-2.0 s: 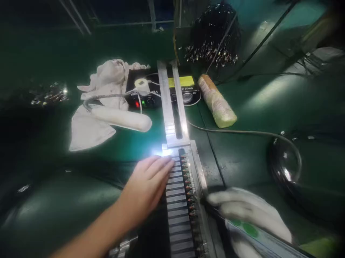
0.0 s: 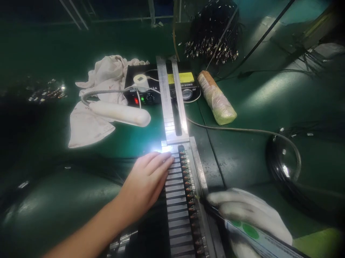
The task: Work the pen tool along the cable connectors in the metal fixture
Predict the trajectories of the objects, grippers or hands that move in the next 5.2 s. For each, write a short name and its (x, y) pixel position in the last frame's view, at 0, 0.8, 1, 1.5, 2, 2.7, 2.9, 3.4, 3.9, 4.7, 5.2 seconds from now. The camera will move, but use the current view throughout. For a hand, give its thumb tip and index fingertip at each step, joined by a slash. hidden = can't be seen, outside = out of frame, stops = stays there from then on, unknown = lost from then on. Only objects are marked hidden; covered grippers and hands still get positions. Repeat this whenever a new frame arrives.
black pen tool with green and white label: (245, 229) (247, 231) (246, 229) (253, 245) (252, 242) (253, 243) (251, 240) (261, 257) (256, 253) (258, 257) (255, 253)
right hand: (231, 226)/(221, 215) (232, 228)/(221, 218) (229, 223)/(221, 215) (240, 252)/(228, 237) (237, 244)/(225, 228) (242, 255)/(228, 234) (237, 242)/(226, 227) outside/(231, 242) outside/(229, 241) outside/(231, 245) outside/(228, 239)

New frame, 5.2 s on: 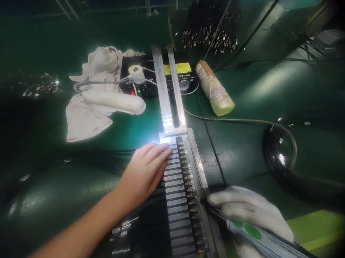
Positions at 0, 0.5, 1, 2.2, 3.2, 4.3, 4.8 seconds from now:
black pen tool with green and white label: (247, 230) (255, 250) (252, 246) (254, 248) (260, 254) outside outside
right hand: (237, 238)/(222, 220) (240, 245)/(229, 236) outside/(227, 234) outside/(226, 233) outside/(232, 234) outside/(234, 249) outside/(233, 252)

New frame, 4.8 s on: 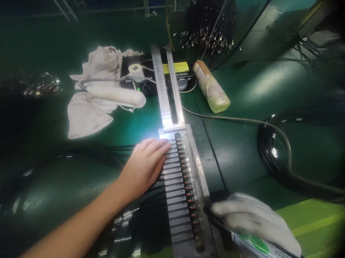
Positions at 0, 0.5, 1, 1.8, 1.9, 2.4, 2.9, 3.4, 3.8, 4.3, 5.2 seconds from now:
black pen tool with green and white label: (253, 242) (250, 239) (254, 242) (255, 252) (256, 253) (258, 256) (256, 255) (254, 250) outside outside outside
right hand: (245, 250)/(226, 232) (244, 248)/(225, 231) (246, 252)/(227, 230) outside/(227, 239) outside/(226, 240) outside/(230, 246) (247, 252)/(227, 240) outside/(227, 236) outside/(240, 253) outside/(237, 252) outside/(238, 251)

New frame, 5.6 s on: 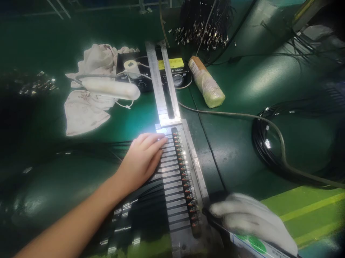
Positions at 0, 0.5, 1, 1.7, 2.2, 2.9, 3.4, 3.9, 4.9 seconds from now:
black pen tool with green and white label: (251, 242) (259, 251) outside outside outside outside outside outside outside
right hand: (247, 249)/(226, 231) outside/(232, 237) outside/(230, 249) outside/(228, 246) outside/(231, 251) outside/(225, 245) outside/(229, 247) outside/(230, 254) outside

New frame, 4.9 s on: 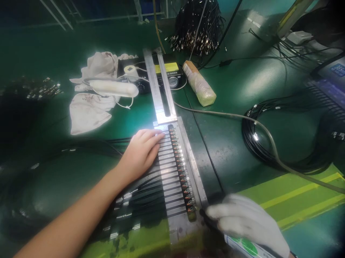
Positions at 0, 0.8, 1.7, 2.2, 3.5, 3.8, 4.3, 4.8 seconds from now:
black pen tool with green and white label: (245, 245) (243, 242) outside outside outside outside stops
right hand: (235, 234)/(222, 232) (238, 240)/(218, 228) outside/(224, 241) outside/(220, 242) (227, 237)/(222, 244) (235, 248)/(222, 243) outside/(217, 237) outside/(217, 239)

